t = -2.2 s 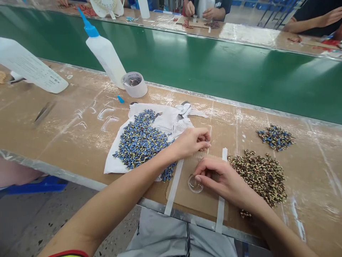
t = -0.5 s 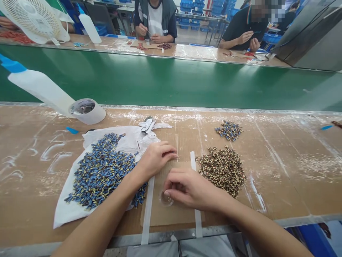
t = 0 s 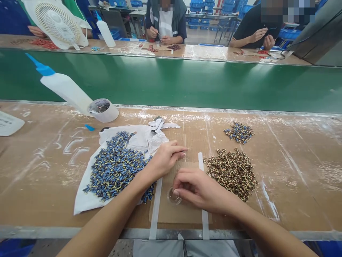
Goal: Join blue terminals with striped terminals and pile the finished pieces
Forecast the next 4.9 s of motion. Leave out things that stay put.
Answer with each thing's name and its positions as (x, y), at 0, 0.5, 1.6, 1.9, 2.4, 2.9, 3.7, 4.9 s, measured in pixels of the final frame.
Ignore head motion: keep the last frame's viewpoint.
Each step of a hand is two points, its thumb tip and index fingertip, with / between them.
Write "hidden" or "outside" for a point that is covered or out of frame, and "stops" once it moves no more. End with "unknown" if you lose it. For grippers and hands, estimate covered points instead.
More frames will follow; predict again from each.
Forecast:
wooden toothpick: (174, 194) (189, 175) (194, 156) (193, 157) (193, 157) (192, 159) (180, 194) (173, 192)
left hand: (183, 152)/(189, 151) (190, 161)/(195, 161) (193, 166)/(194, 164) (193, 167)/(194, 165) (192, 166)/(193, 165) (192, 167)/(193, 167) (191, 167)/(193, 166) (190, 156)/(188, 154)
right hand: (176, 194)/(177, 196) (191, 171)/(189, 175) (198, 155)/(197, 155) (197, 155)/(197, 156) (196, 156)/(195, 158) (196, 159)/(194, 161) (187, 191)/(184, 196) (224, 142)/(223, 144)

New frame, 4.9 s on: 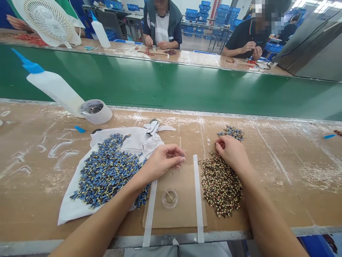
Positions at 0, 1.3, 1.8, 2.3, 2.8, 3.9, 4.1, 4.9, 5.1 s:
brown and gold striped terminal: (216, 144) (188, 154) (189, 154) (189, 156) (187, 160) (186, 154) (186, 154) (186, 159) (187, 156)
left hand: (186, 159)/(184, 157) (185, 157)/(187, 159) (185, 157)/(187, 159) (183, 158)/(184, 163) (180, 164)/(182, 168) (182, 158)/(180, 168) (182, 159)/(181, 168) (179, 165)/(183, 170) (181, 162)/(181, 169)
right hand: (218, 145)/(217, 147) (190, 157)/(189, 157) (191, 157)/(190, 157) (189, 159)/(190, 162) (187, 163)/(188, 167) (188, 156)/(186, 155) (187, 156)/(187, 158) (187, 161)/(189, 166) (187, 157)/(187, 162)

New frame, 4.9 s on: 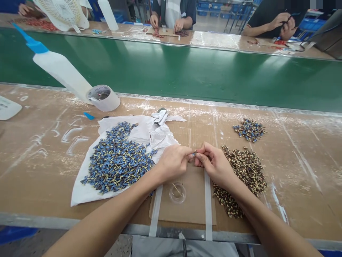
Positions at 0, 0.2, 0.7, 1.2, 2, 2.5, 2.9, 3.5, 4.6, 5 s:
wooden toothpick: (176, 189) (176, 189) (176, 189) (176, 189) (176, 189) (176, 189) (176, 189) (176, 189) (178, 190) (210, 152)
blue terminal: (193, 153) (194, 151) (194, 151) (194, 152) (254, 125) hidden hidden hidden hidden hidden
brown and gold striped terminal: (196, 152) (197, 149) (196, 149) (196, 151) (256, 123) hidden hidden hidden hidden hidden
blue terminal: hidden hidden hidden hidden (150, 140) (147, 123) (182, 150) (187, 149) (192, 149) (197, 156)
left hand: (188, 158)/(191, 163) (189, 155)/(189, 162) (191, 155)/(188, 163) (190, 156)/(191, 163) (150, 141)/(145, 142) (151, 126)/(149, 130) (183, 152)/(181, 150) (184, 149)/(189, 151) (192, 151)/(195, 151) (199, 157)/(201, 158)
right hand: (196, 154)/(198, 159) (197, 150)/(197, 156) (198, 151)/(196, 154) (196, 152)/(200, 159) (252, 124)/(249, 127) (258, 122)/(253, 121) (191, 177)/(193, 184) (178, 192)/(177, 188) (179, 191)/(180, 194) (213, 151)/(211, 151)

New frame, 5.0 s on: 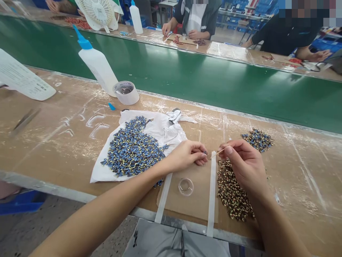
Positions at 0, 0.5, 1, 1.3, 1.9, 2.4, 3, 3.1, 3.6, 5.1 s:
wooden toothpick: (220, 152) (213, 150) (211, 150) (211, 151) (205, 167) (186, 181) stops
brown and gold striped terminal: hidden hidden hidden hidden hidden hidden (229, 150) (229, 149) (214, 155) (208, 152)
right hand: (223, 150)/(222, 150) (220, 148)/(219, 147) (217, 150)/(216, 149) (217, 151)/(215, 151) (212, 166)/(210, 166) (216, 162)/(211, 160) (231, 150)/(231, 152) (231, 149)/(230, 151) (214, 155)/(214, 150) (209, 154)/(208, 153)

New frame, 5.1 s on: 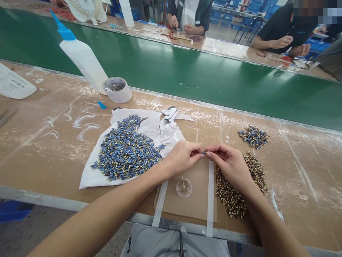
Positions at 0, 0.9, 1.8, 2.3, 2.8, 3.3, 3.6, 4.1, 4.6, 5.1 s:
blue terminal: (203, 153) (199, 157) (203, 151) (201, 152) (201, 154) (202, 150) (201, 152) (200, 153) (231, 135) (256, 132)
brown and gold striped terminal: (206, 151) (202, 155) (206, 148) (204, 150) (204, 153) (205, 149) (205, 151) (203, 152) (234, 134) (258, 131)
left hand: (203, 155)/(202, 159) (197, 157)/(196, 161) (200, 153)/(196, 161) (196, 155)/(196, 162) (192, 159)/(197, 162) (196, 153)/(196, 162) (196, 154)/(196, 162) (193, 157)/(198, 162) (178, 137)/(179, 138) (160, 145)/(157, 146)
right hand: (207, 153)/(206, 152) (204, 158)/(204, 161) (206, 151)/(206, 151) (205, 152)/(205, 156) (204, 155)/(206, 160) (207, 150)/(205, 154) (206, 152)/(205, 157) (204, 154)/(205, 160) (236, 137)/(234, 138) (260, 131)/(257, 132)

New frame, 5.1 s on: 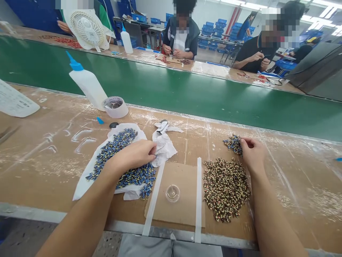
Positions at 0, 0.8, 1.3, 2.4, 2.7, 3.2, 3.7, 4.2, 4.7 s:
wooden toothpick: (172, 191) (172, 191) (172, 191) (197, 160) (196, 160) (195, 161) (194, 162) (194, 168) (175, 190)
blue terminal: hidden (180, 159) (188, 161) (193, 164) (193, 164) (192, 165) (192, 165) (192, 166) (190, 163)
left hand: (152, 156)/(150, 156) (179, 159)/(181, 161) (185, 162)/(191, 162) (194, 168)/(194, 167) stops
right hand: (241, 140)/(240, 140) (194, 166)/(191, 168) (171, 189)/(171, 187) (203, 158)/(203, 158) (202, 157)/(201, 158) (200, 159)/(200, 161) (200, 160)/(198, 163) (199, 165)/(198, 167) (187, 180)/(183, 179)

